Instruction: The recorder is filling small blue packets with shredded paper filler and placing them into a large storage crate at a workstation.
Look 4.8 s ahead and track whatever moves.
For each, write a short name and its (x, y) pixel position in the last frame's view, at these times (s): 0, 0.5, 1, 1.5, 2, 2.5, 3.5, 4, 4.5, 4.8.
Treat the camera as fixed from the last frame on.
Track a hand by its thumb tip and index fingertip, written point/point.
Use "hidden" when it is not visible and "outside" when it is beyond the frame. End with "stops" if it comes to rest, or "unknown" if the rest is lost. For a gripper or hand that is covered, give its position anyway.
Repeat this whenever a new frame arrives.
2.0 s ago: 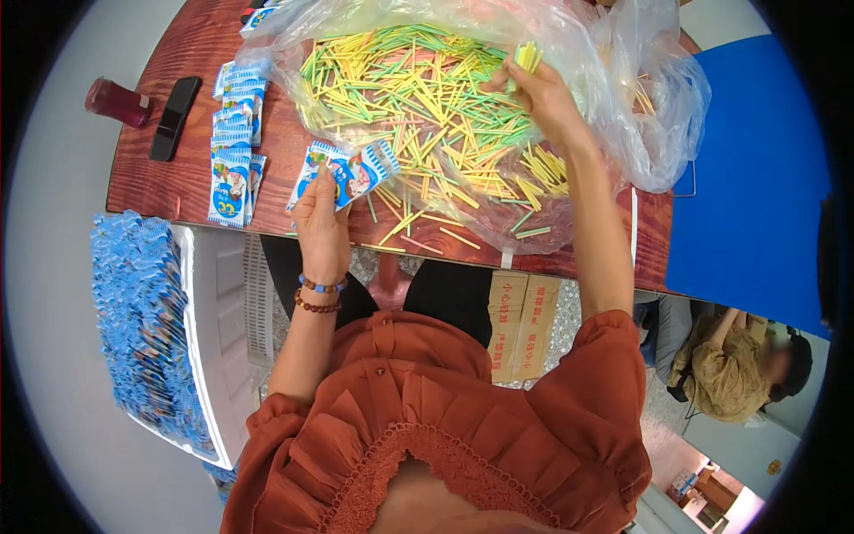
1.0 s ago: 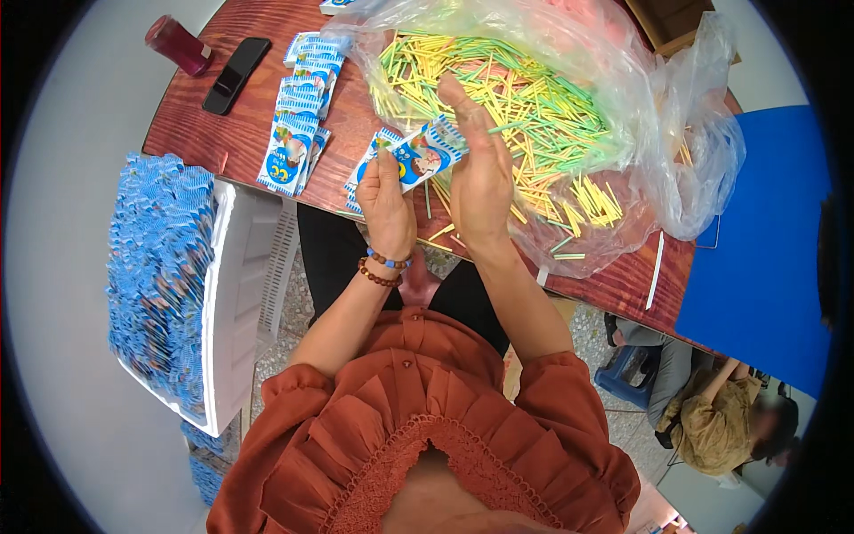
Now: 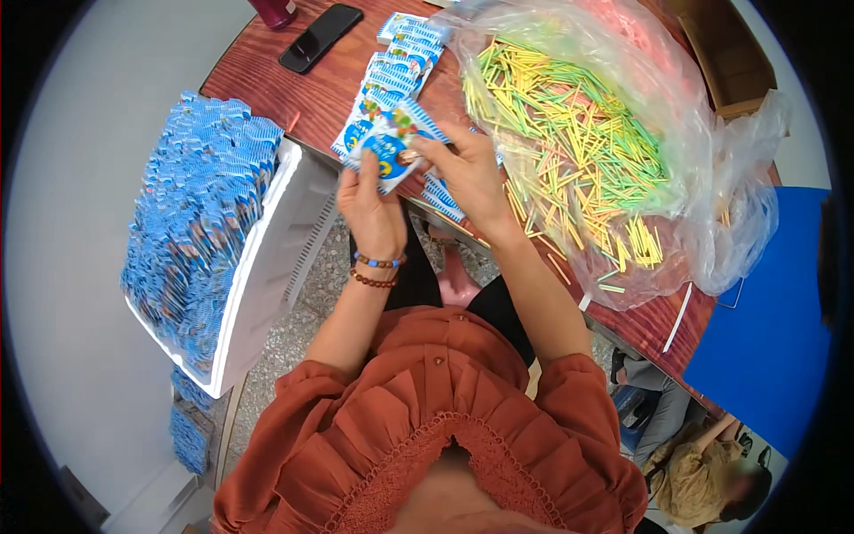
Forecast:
blue printed packet: (398, 144) (382, 108) hidden hidden hidden hidden hidden hidden hidden hidden
stack of filled blue packets: (390, 88) (390, 88) (392, 82) (360, 130) (361, 121) (360, 125) (179, 301) (165, 318) (161, 327) (163, 329)
left hand: (366, 153)/(371, 142) (401, 139)/(345, 97) (413, 129)/(349, 84) (402, 157)/(324, 114) (404, 151)/(335, 107) (393, 146)/(332, 108) (212, 300)/(170, 295) (180, 320)/(152, 319) (187, 312)/(153, 311) (187, 323)/(150, 319)
right hand: (417, 145)/(411, 142) (388, 87)/(397, 80) (403, 44)/(420, 34) (370, 92)/(375, 87) (366, 136)/(370, 93) (379, 140)/(365, 108) (192, 298)/(177, 285) (180, 322)/(171, 311) (167, 320)/(149, 320) (180, 317)/(164, 322)

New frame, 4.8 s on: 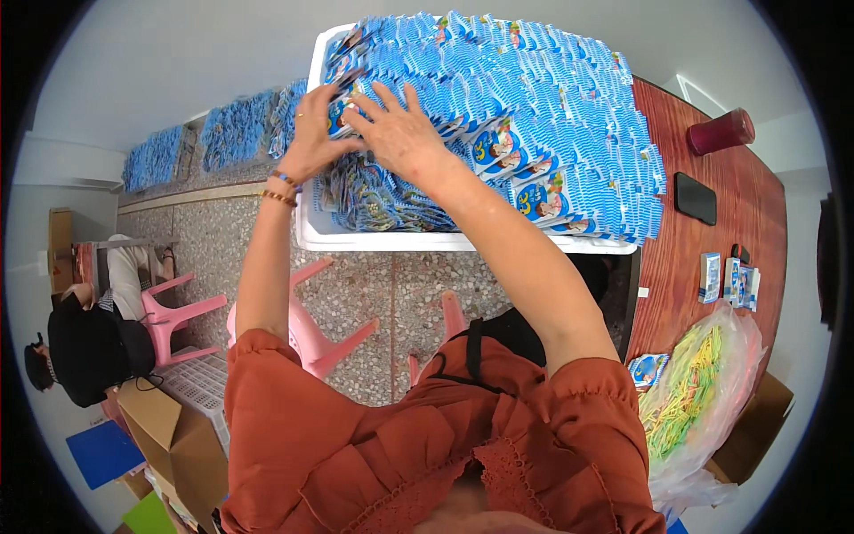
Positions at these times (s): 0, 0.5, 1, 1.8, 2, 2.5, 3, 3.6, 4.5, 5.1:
left hand: (358, 141)/(335, 84) (342, 130)/(337, 111) (324, 140)/(321, 125) (290, 117)/(285, 110) (328, 162)/(308, 153) (325, 109)/(321, 103) (319, 109)/(309, 101) (314, 125)/(291, 110) (413, 162)/(385, 129) (630, 345)/(629, 332)
right hand: (372, 136)/(349, 112) (385, 135)/(355, 112) (473, 185)/(459, 158) (565, 244)/(563, 223) (556, 248)/(552, 228) (548, 260)/(546, 242) (540, 270)/(535, 252) (556, 282)/(552, 265) (576, 330)/(580, 318) (656, 379)/(655, 375)

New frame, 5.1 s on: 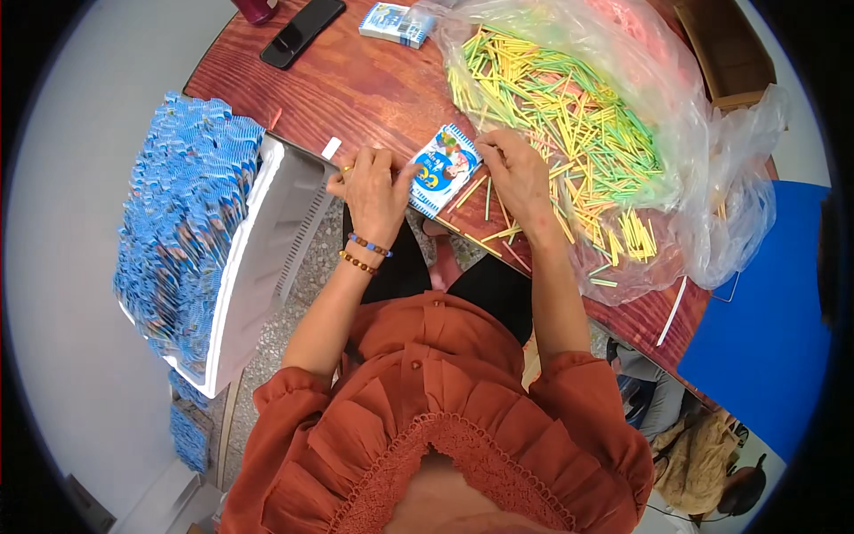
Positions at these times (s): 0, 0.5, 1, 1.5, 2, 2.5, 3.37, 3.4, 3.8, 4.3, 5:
blue printed packet: (442, 170) (448, 143) (474, 171) (485, 173) (474, 177) (478, 174) (479, 173) (480, 173) (473, 163) (494, 148) (501, 134)
bunch of yellow and green sticks: hidden hidden hidden hidden hidden hidden hidden hidden (623, 117) (603, 124) (576, 124)
left hand: (416, 170)/(394, 168) (415, 143)/(405, 142) (454, 155)/(460, 155) (448, 152)/(463, 156) (432, 152)/(453, 162) (438, 153)/(457, 158) (438, 152)/(457, 157) (440, 153)/(459, 157) (432, 147)/(453, 150) (457, 136)/(477, 146) (460, 124)/(482, 125)
right hand: (484, 148)/(485, 143) (469, 138)/(468, 129) (493, 169)/(486, 161) (511, 197)/(516, 170) (548, 195)/(540, 186) (624, 162)/(625, 144) (617, 141)/(615, 134) (617, 142)/(614, 135) (615, 131)/(610, 128) (600, 122)/(582, 114) (558, 120)/(537, 81)

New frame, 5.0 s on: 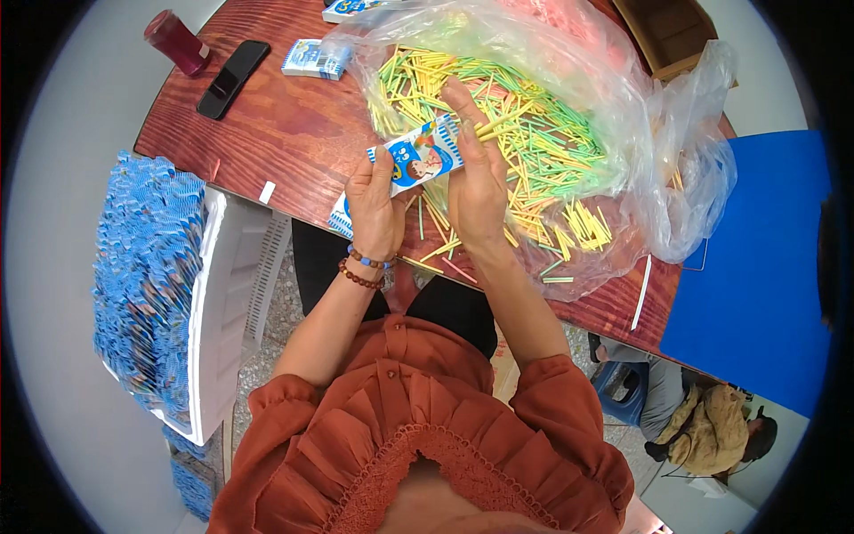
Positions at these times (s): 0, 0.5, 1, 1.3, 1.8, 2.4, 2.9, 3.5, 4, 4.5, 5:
blue printed packet: (419, 154) (420, 146) (397, 130) (377, 127) (316, 78) stops
blue printed packet: (346, 211) (346, 211) (346, 211) (346, 211) (346, 211) (369, 176) (395, 165) (421, 164) (451, 174) (449, 171) (435, 171)
left hand: (380, 151)/(402, 147) (380, 139)/(404, 133) (362, 133)/(386, 120) (346, 133)/(373, 115) (283, 124)/(287, 118) (359, 176)/(343, 175) (352, 155)/(349, 152) (361, 154)/(374, 160) (361, 156)/(383, 168) (371, 162)/(388, 168) (371, 165)/(388, 169)
right hand: (467, 129)/(444, 94) (479, 110)/(455, 80) (429, 130)/(446, 82) (402, 133)/(424, 93) (322, 71)/(330, 75) (380, 145)/(380, 128) (391, 153)/(388, 155) (445, 143)/(437, 139) (496, 154)/(488, 150) (542, 155)/(536, 135) (547, 142)/(542, 131)

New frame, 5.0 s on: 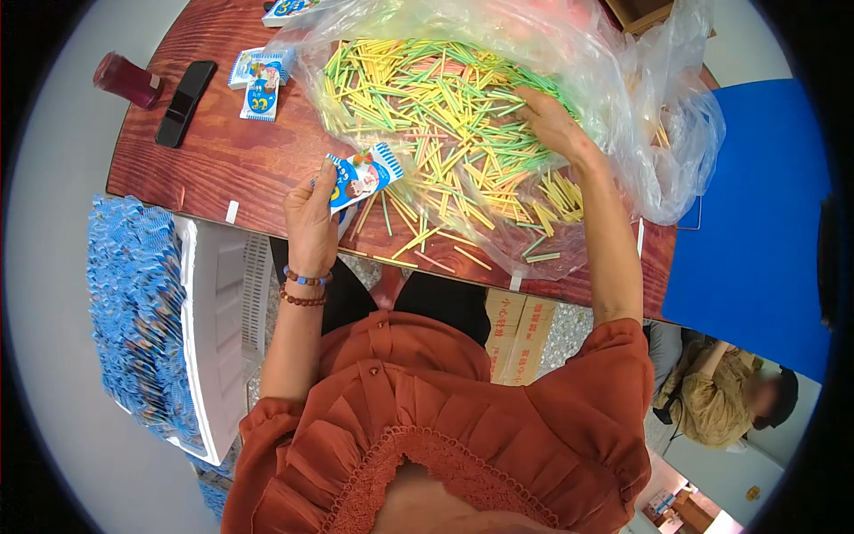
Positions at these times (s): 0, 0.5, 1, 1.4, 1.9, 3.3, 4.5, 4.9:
blue printed packet: (362, 176) (362, 176) (359, 175) (363, 168) (382, 154) (279, 128) (258, 92) (258, 92)
blue printed packet: (341, 218) (341, 218) (341, 218) (341, 218) (341, 218) (341, 218) (307, 164) (317, 171)
left hand: (327, 168)/(345, 168) (325, 167)/(342, 169) (324, 167)/(343, 171) (326, 161)/(348, 164) (347, 150)/(366, 149) (255, 150)/(267, 132) (292, 160)/(293, 157) (310, 163)/(312, 162)
right hand: (517, 112)/(510, 101) (507, 125)/(496, 102) (501, 121)/(504, 114) (494, 98)/(485, 92) (502, 83)/(473, 84) (298, 113)/(303, 117) (332, 138)/(333, 140) (343, 157)/(343, 156)

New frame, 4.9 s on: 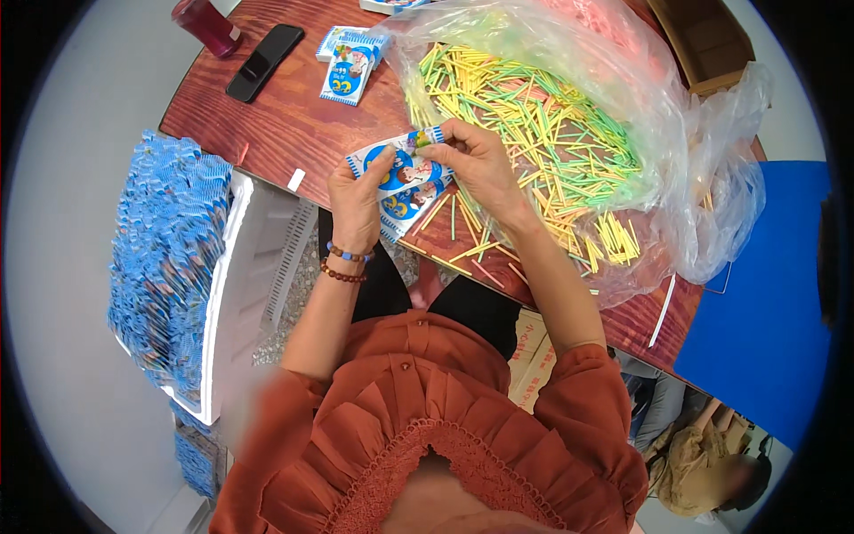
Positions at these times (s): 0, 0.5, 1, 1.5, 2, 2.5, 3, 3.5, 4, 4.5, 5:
blue printed packet: (400, 162) (413, 163) (422, 168) (427, 172) (420, 168) (424, 169) (448, 164) (448, 163) (460, 164) (451, 164) (431, 149)
bunch of yellow and green sticks: hidden hidden hidden hidden hidden hidden (565, 125) (541, 119) (544, 131) (523, 145) (467, 124)
left hand: (391, 152)/(393, 151) (380, 147)/(397, 153) (396, 150)/(409, 157) (388, 151)/(403, 160) (386, 150)/(402, 158) (390, 151)/(405, 157) (410, 147)/(427, 150) (411, 149)/(428, 152) (426, 146)/(444, 147) (423, 144)/(444, 143) (408, 133)/(435, 125)
right hand: (426, 154)/(425, 154) (470, 156)/(465, 145) (452, 176)/(444, 161) (527, 133)/(523, 127) (532, 139)/(546, 124) (540, 126)/(547, 116) (564, 110)/(550, 108) (532, 127)/(520, 119) (552, 119)/(535, 103) (514, 139)/(496, 126) (476, 128)/(459, 95)

